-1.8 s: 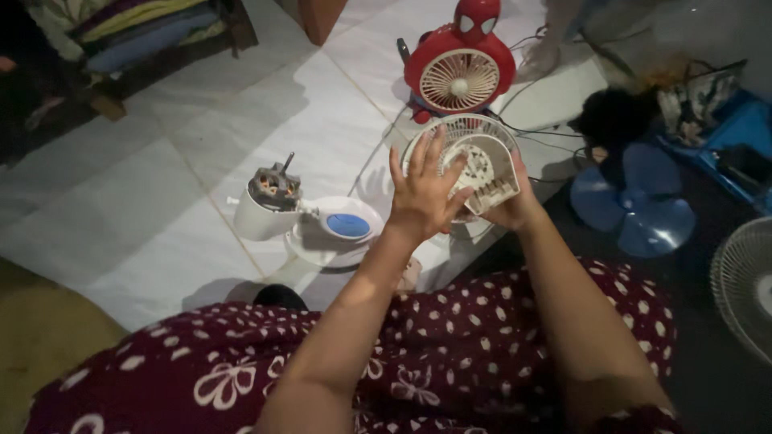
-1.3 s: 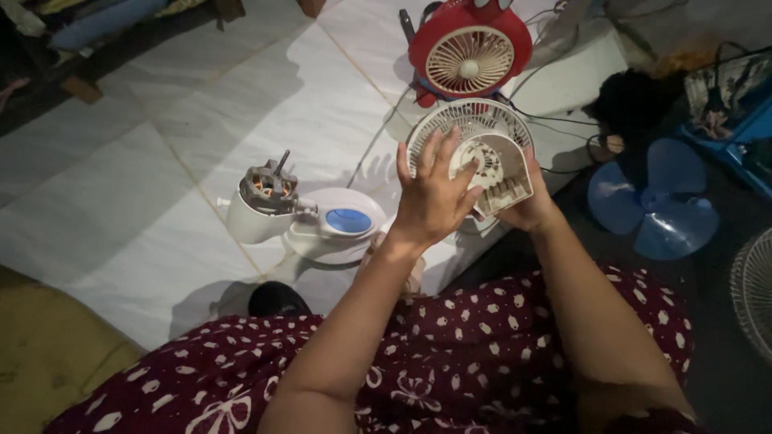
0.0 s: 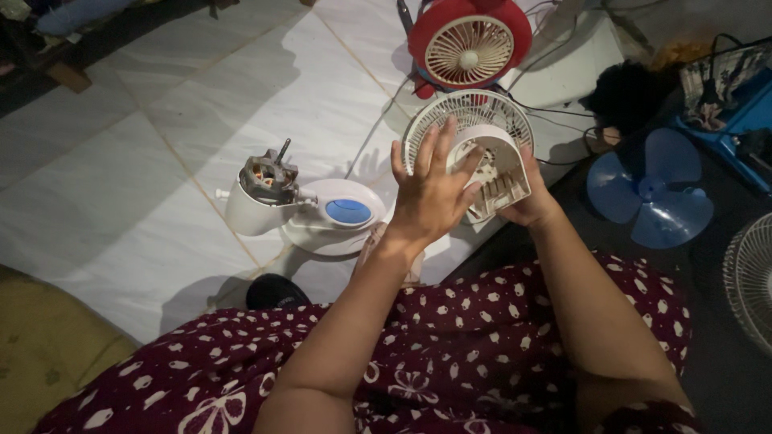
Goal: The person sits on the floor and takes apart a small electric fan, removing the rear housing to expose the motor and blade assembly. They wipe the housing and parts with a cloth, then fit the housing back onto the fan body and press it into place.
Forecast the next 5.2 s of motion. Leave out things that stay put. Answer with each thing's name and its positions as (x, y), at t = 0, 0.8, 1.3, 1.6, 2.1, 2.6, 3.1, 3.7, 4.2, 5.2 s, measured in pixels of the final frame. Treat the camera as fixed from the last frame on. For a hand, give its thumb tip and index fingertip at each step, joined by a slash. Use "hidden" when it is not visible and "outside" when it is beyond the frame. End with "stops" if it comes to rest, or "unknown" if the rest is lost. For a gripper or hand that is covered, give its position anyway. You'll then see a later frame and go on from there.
white plastic motor housing cover: (491, 172) (466, 164) (400, 171) (387, 164) (391, 128) (373, 149) (416, 99) (395, 110) (378, 158) (372, 154)
white fan body with exposed motor: (304, 205) (304, 205) (306, 207) (310, 215) (300, 181) (322, 189) (331, 184) stops
left hand: (479, 186)/(479, 153) (411, 187)/(408, 170) (349, 194)/(284, 229) (359, 200)/(311, 229) (343, 212)/(293, 178) (365, 227)/(331, 209) (331, 207)/(289, 177) (269, 181)/(230, 162) (285, 154)/(265, 138) (289, 178)/(254, 167)
right hand: (532, 141)/(472, 143) (458, 171)/(457, 174) (379, 179)/(417, 159) (373, 178)/(406, 152) (380, 168)/(411, 123) (374, 168)/(402, 118) (455, 89)/(423, 91) (386, 132)/(422, 107) (383, 180)/(403, 124) (404, 154)/(407, 131)

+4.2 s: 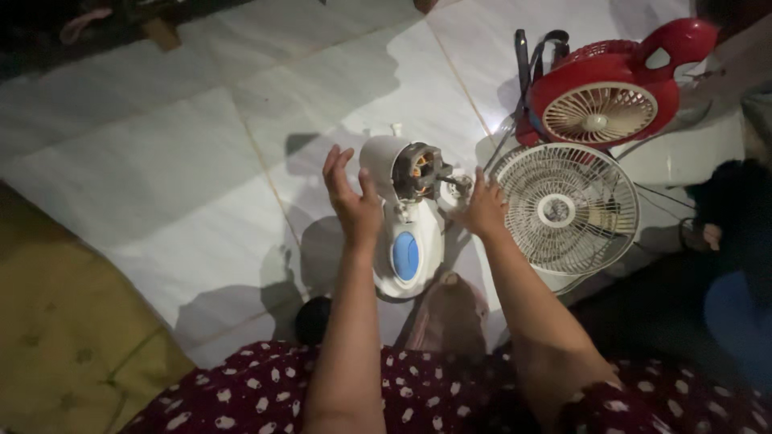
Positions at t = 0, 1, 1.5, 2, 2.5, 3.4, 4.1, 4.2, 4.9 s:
red, blue and white cloth: hidden hidden hidden hidden hidden hidden outside outside (587, 17)
left hand: (363, 166)/(348, 146) (358, 189)/(326, 170) (289, 83)/(288, 47) (131, 127)/(119, 82) (216, 4)/outside outside outside outside (498, 115)/outside
right hand: (443, 206)/(481, 155) (478, 191)/(487, 168) (439, 158)/(452, 123) (412, 244)/(399, 205) (354, 160)/(349, 136) (282, 6)/outside outside outside outside

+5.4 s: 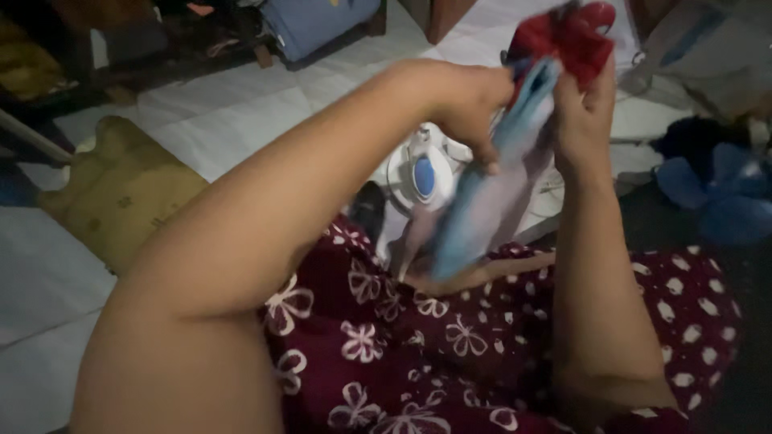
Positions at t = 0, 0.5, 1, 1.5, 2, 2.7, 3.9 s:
white fan body with exposed motor: (423, 163) (423, 163) (420, 183) (407, 199) (419, 193) (423, 188) (422, 181)
red, blue and white cloth: (516, 151) (479, 237) (482, 248) (428, 210) (446, 219) (462, 225) (470, 163)
left hand: (491, 148)/(521, 97) (395, 166)/(383, 155) (447, 190)/(419, 173) (411, 218)/(409, 198) (431, 206)/(417, 195) (435, 203)/(421, 186) (430, 199)/(415, 190)
right hand: (561, 71)/(578, 46) (475, 198)/(478, 184) (483, 236)/(488, 209) (438, 201)/(439, 162) (447, 207)/(445, 182) (459, 217)/(452, 193) (485, 157)/(476, 129)

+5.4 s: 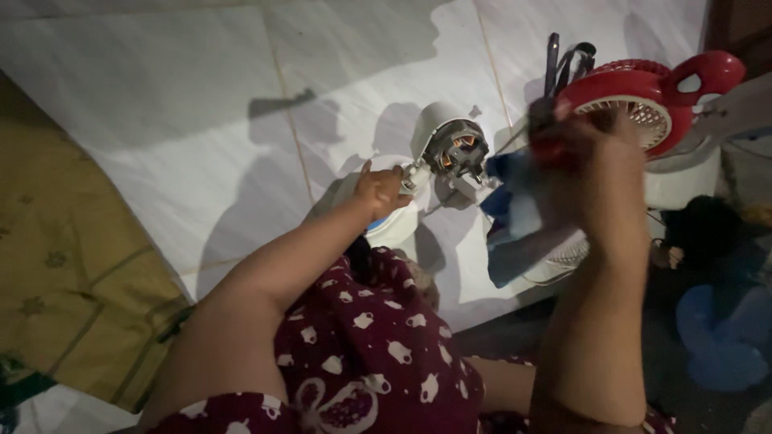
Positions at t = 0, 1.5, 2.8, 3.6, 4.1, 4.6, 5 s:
white fan body with exposed motor: (413, 178) (385, 180) (396, 181) (407, 175) (413, 171) (409, 179) (414, 179)
red, blue and white cloth: (531, 193) (532, 203) (489, 181) (447, 229) (416, 214) (449, 245) (437, 214)
left hand: (414, 200)/(401, 175) (388, 201)/(375, 173) (401, 202)/(386, 175) (399, 200)/(399, 168) (398, 195)/(396, 167) (396, 138)/(397, 128) (417, 208)/(410, 178)
right hand: (549, 169)/(551, 129) (487, 207)/(479, 172) (477, 198)/(472, 181) (405, 235)/(400, 207) (403, 221)/(419, 177) (487, 180)/(477, 172) (478, 106)/(442, 122)

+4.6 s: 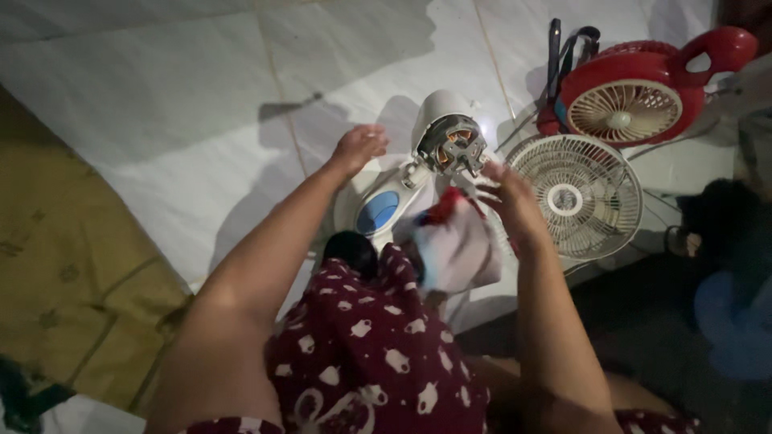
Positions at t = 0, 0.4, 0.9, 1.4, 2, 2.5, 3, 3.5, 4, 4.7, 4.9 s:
white fan body with exposed motor: (413, 177) (418, 177) (421, 194) (422, 194) (404, 185) (367, 161) (363, 161) (371, 159) (378, 139) (394, 134) (396, 137)
red, blue and white cloth: (452, 244) (433, 215) stops
left hand: (397, 137)/(398, 126) (422, 206)/(414, 176) (421, 212)/(417, 199) (421, 218)/(418, 194) (397, 217)/(397, 186) (355, 190)/(366, 161) (365, 190)/(359, 170) (378, 184)/(372, 167) (380, 164)/(377, 145) (395, 164)/(389, 142) (395, 165)/(399, 142)
right hand: (492, 175)/(482, 166) (480, 99)/(444, 118) (458, 103)/(448, 119) (463, 104)/(447, 120) (473, 125)/(438, 136) (452, 123)/(417, 127) (440, 111)/(408, 112) (446, 107)/(414, 108) (422, 147)/(432, 72) (444, 146)/(459, 85) (437, 161)/(468, 101)

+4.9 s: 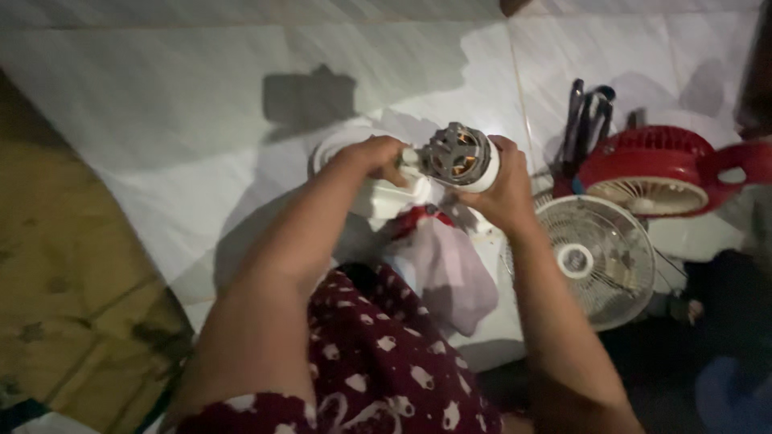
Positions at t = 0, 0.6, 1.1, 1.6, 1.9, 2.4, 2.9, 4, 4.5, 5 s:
white fan body with exposed motor: (411, 163) (417, 165) (417, 164) (418, 165) (429, 194) (419, 226) (424, 200) (436, 195) (425, 211) (425, 211)
red, blue and white cloth: (440, 263) (440, 263) (440, 263) (440, 263) (440, 263) (445, 279) (427, 269) (423, 259) (428, 273) (427, 270)
left hand: (406, 190)/(412, 165) (408, 187)/(415, 158) (408, 186)/(412, 157) (407, 187)/(410, 158) (424, 219)/(405, 184) (416, 254)/(402, 214) (396, 212)/(400, 191) (390, 210)/(397, 196) (360, 204)/(355, 196) (375, 176)/(374, 165)
right hand: (450, 194)/(490, 140) (506, 176)/(503, 181) (503, 174)/(503, 170) (509, 181)/(517, 166) (457, 218)/(472, 185) (451, 288)/(460, 272) (443, 279)/(453, 251) (434, 247)/(449, 213) (445, 294)/(458, 249) outside

